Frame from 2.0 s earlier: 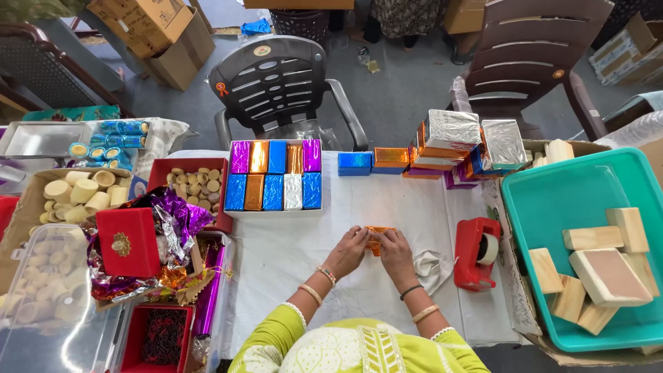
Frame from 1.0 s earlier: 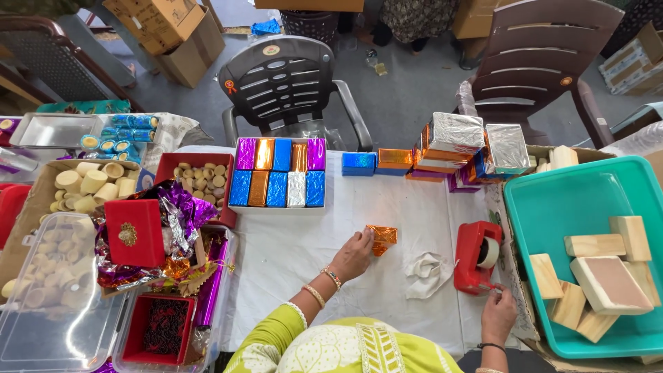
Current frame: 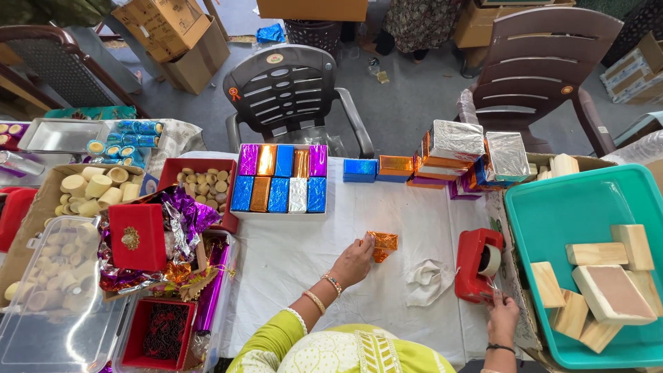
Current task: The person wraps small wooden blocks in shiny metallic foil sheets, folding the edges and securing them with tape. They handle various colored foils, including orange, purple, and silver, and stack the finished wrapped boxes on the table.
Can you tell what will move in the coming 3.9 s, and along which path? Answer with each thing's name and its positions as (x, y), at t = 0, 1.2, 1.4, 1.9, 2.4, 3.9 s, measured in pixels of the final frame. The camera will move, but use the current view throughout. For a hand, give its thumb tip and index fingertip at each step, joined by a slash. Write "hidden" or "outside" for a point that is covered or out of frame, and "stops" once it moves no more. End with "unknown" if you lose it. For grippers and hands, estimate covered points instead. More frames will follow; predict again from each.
right hand: (499, 288)/(495, 289) (488, 298)/(489, 298) (488, 298)/(489, 299) (486, 297)/(488, 298) (487, 299)/(487, 301) (374, 233)/(377, 231)

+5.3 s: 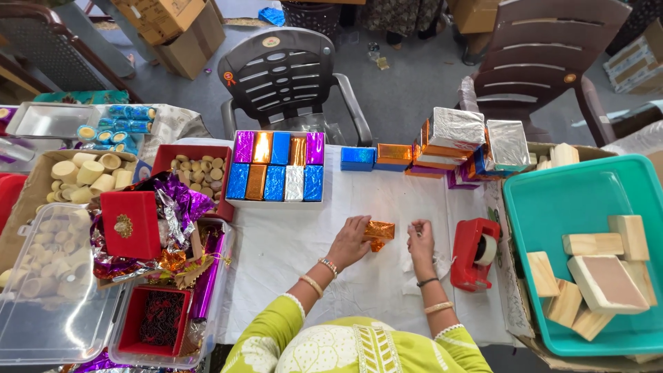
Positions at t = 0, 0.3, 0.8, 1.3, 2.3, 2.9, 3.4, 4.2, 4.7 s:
left hand: (367, 240)/(368, 215) (378, 240)/(384, 217) (368, 237)/(364, 216) (367, 231)/(363, 228) (367, 253)/(371, 234) (366, 253)/(370, 231) (363, 252)/(368, 230) stops
right hand: (408, 225)/(412, 223) (410, 258)/(413, 255) (392, 236)/(395, 226) (383, 240)/(375, 225) (386, 240)/(374, 225) (382, 241)/(373, 226) (390, 240)/(383, 224) (481, 275)/(483, 275) (479, 281)/(481, 279)

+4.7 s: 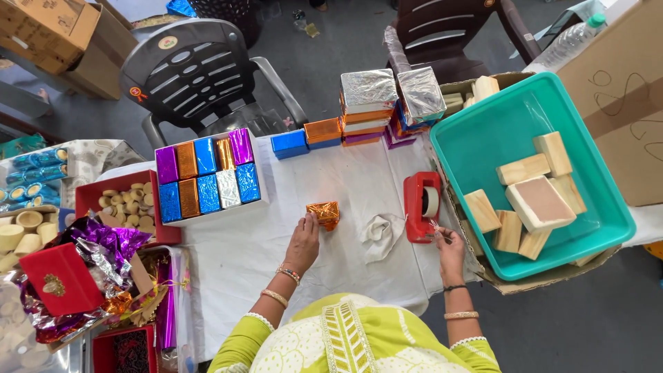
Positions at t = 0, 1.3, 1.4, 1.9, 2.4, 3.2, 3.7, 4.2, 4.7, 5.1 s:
orange foil-wrapped block: (324, 214) (323, 214) (323, 215) (325, 216) (318, 217) (311, 218) (311, 216) (327, 212) (337, 207) (325, 200)
left hand: (311, 235)/(312, 214) (310, 235)/(311, 213) (311, 235)/(311, 213) (311, 237)/(312, 214) (311, 240)/(310, 215) (315, 243)/(314, 218) (312, 243)/(311, 213) (325, 218)/(319, 191) (327, 214)/(319, 196) (314, 216)/(304, 203)
right hand: (436, 232)/(438, 229) (432, 240)/(435, 239) (432, 239)/(435, 239) (412, 258)/(414, 258) (327, 212)/(330, 211) (314, 210)/(316, 200) (316, 207)/(317, 199) (370, 223)/(373, 219) (358, 253)/(359, 244) (334, 209)/(337, 192)

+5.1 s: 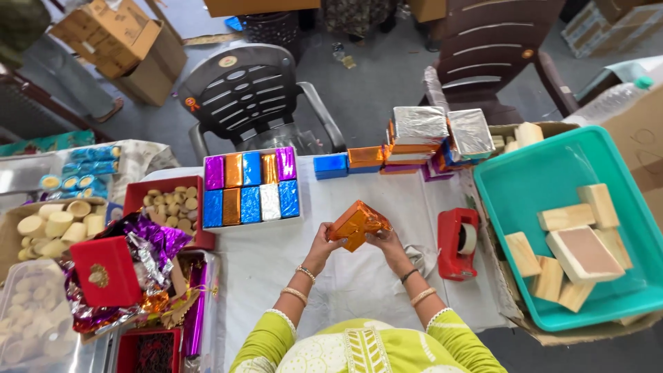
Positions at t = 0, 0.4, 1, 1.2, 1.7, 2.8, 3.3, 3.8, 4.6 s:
orange foil-wrapped block: (358, 225) (351, 233) stops
right hand: (367, 235)/(371, 218) (354, 241)/(360, 221) (359, 239)/(359, 231) (358, 242)/(360, 234) (353, 236)/(352, 228) (361, 240)/(361, 232) (355, 241)/(360, 232) (356, 244)/(359, 229) (353, 232)/(353, 225)

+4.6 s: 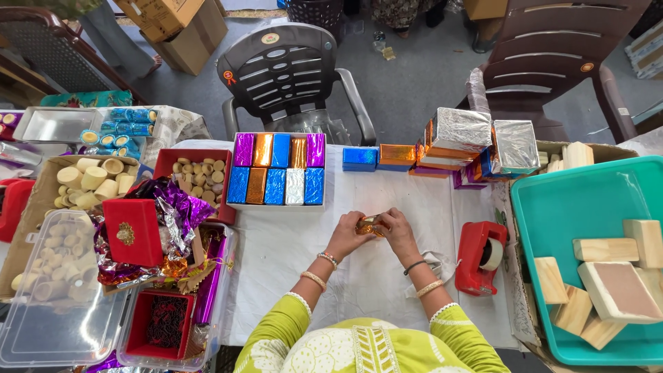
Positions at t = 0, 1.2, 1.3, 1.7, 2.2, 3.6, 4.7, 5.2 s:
left hand: (370, 233)/(365, 219) (371, 233)/(364, 220) (370, 233)/(364, 220) (371, 232)/(364, 221) (374, 230)/(364, 220) (361, 231)/(355, 229) (361, 239)/(369, 231) (363, 239)/(372, 229)
right hand: (377, 227)/(378, 220) (391, 222)/(397, 216) (392, 222)/(404, 216) (383, 229)/(391, 219) (377, 233)/(380, 220) (372, 242)/(364, 225) (379, 230)/(378, 214) (376, 228)/(381, 213)

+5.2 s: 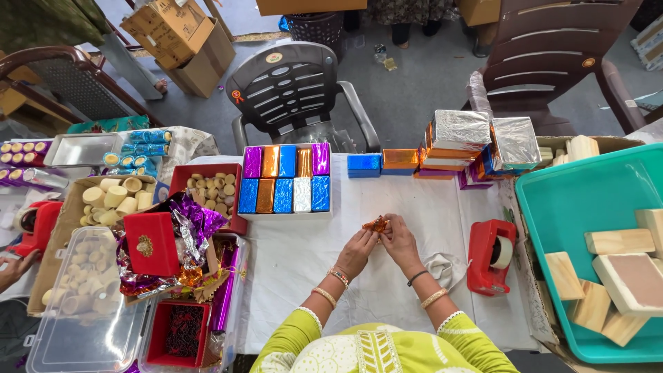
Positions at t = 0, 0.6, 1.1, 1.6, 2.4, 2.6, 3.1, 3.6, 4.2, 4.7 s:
left hand: (369, 243)/(377, 233) (370, 248)/(376, 231) (369, 247)/(376, 230) (368, 234)/(371, 223) (368, 223)/(370, 219) (369, 222)/(371, 220) (367, 225)/(372, 223) (367, 224)/(370, 223) (371, 228)/(372, 226) (374, 238)/(376, 234)
right hand: (381, 232)/(384, 216) (378, 218)/(379, 215) (384, 225)/(387, 212) (381, 225)/(381, 216) (382, 224)/(380, 217) (384, 225)/(383, 218) (385, 225)/(382, 221) (380, 226)/(381, 219) (382, 227)/(381, 225) (381, 238)/(383, 232)

